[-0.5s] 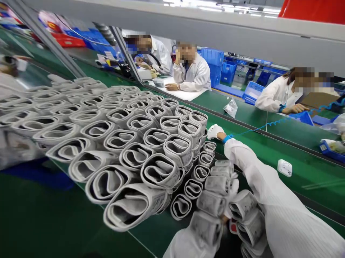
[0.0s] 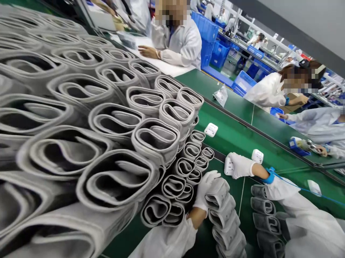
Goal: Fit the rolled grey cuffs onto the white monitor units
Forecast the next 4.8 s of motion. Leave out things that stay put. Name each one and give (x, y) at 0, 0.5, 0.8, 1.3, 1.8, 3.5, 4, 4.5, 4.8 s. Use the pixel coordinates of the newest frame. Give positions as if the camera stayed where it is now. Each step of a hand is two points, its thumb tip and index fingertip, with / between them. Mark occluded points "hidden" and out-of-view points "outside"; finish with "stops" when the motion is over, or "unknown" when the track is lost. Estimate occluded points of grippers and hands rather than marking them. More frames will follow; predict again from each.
row of rolled grey cuffs: (225, 221) (231, 228) (229, 242) stops
white monitor unit: hidden (205, 128) (216, 142) (220, 153) (225, 165) stops
white monitor unit: hidden hidden hidden hidden hidden (218, 136) (225, 144) (238, 178) (249, 204)
left hand: (212, 176)/(212, 171) (215, 201)/(214, 192) (189, 229)/(194, 222) (183, 220)/(158, 216) (163, 211)/(153, 200) (158, 223)/(130, 221) (183, 226)/(167, 213) (179, 224)/(167, 214) (183, 221)/(168, 214)

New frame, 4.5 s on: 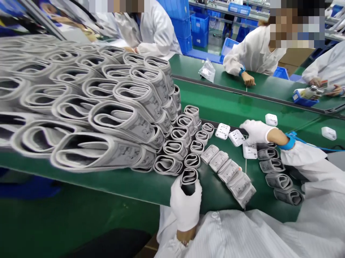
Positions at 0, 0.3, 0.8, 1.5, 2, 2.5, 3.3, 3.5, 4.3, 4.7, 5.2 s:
row of rolled grey cuffs: (197, 148) (197, 147) (185, 134) (175, 121) (175, 123) (175, 123) (175, 123) (175, 123) (175, 123) hidden hidden
row of rolled grey cuffs: (229, 173) (229, 173) (229, 173) (229, 173) (229, 173) (213, 173) (212, 186) (258, 240) (210, 157) (156, 109) (164, 107)
white monitor unit: (235, 137) (249, 156) stops
left hand: (194, 179)/(182, 175) (197, 177)/(183, 174) (182, 181)/(154, 181) (169, 169)/(135, 175) (173, 173)/(129, 180) (224, 199)/(195, 187) unknown

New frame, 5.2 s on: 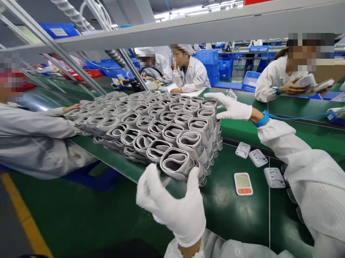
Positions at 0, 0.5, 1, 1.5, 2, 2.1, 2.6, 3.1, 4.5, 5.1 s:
row of rolled grey cuffs: (301, 195) (301, 195) (301, 195) (300, 201) (284, 200) (287, 204) (256, 169) (213, 160) stops
single rolled grey cuff: hidden hidden (334, 194) (334, 194) (334, 194) (334, 194) (334, 194) (334, 194) (334, 193) (326, 193)
right hand: (215, 121)/(204, 98) (259, 136)/(245, 113) (313, 232)/(325, 209) (315, 249)/(326, 238) (310, 199)/(293, 183) (311, 199)/(298, 190) (283, 183)/(282, 171) (232, 192)/(225, 177) (327, 197)/(335, 175) (322, 196)/(325, 185)

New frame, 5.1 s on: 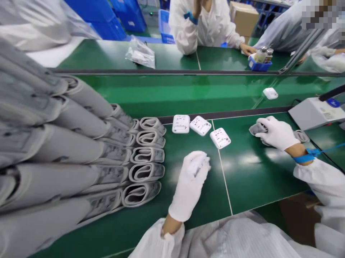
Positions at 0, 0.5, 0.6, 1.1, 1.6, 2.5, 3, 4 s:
single rolled grey cuff: (259, 130) (256, 128) (255, 126) (255, 125) (233, 156) (210, 156) (205, 166) (207, 169)
white monitor unit with orange buttons: (198, 165) (188, 174) (190, 176) (203, 169) (199, 170) (194, 172) (205, 182) (194, 177)
left hand: (205, 164)/(201, 153) (160, 168)/(185, 145) (174, 171)/(188, 148) (212, 176)/(199, 154) (203, 197)/(176, 167) (205, 166)/(201, 159) (212, 171)/(217, 166) (177, 174)/(197, 159)
right hand: (257, 133)/(258, 124) (261, 131)/(254, 124) (259, 131)/(253, 123) (251, 130)/(255, 118) (228, 167)/(228, 142) (209, 169)/(207, 146) (212, 176)/(195, 150) (208, 178)/(194, 156)

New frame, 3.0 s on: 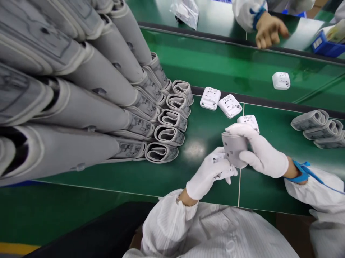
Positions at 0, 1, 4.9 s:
single rolled grey cuff: (235, 149) (225, 155) hidden
white monitor unit with orange buttons: (223, 166) (212, 158) hidden
left hand: (237, 158)/(239, 154) (200, 147)/(219, 140) unknown
right hand: (239, 163)/(228, 128) (225, 162)/(220, 135) unknown

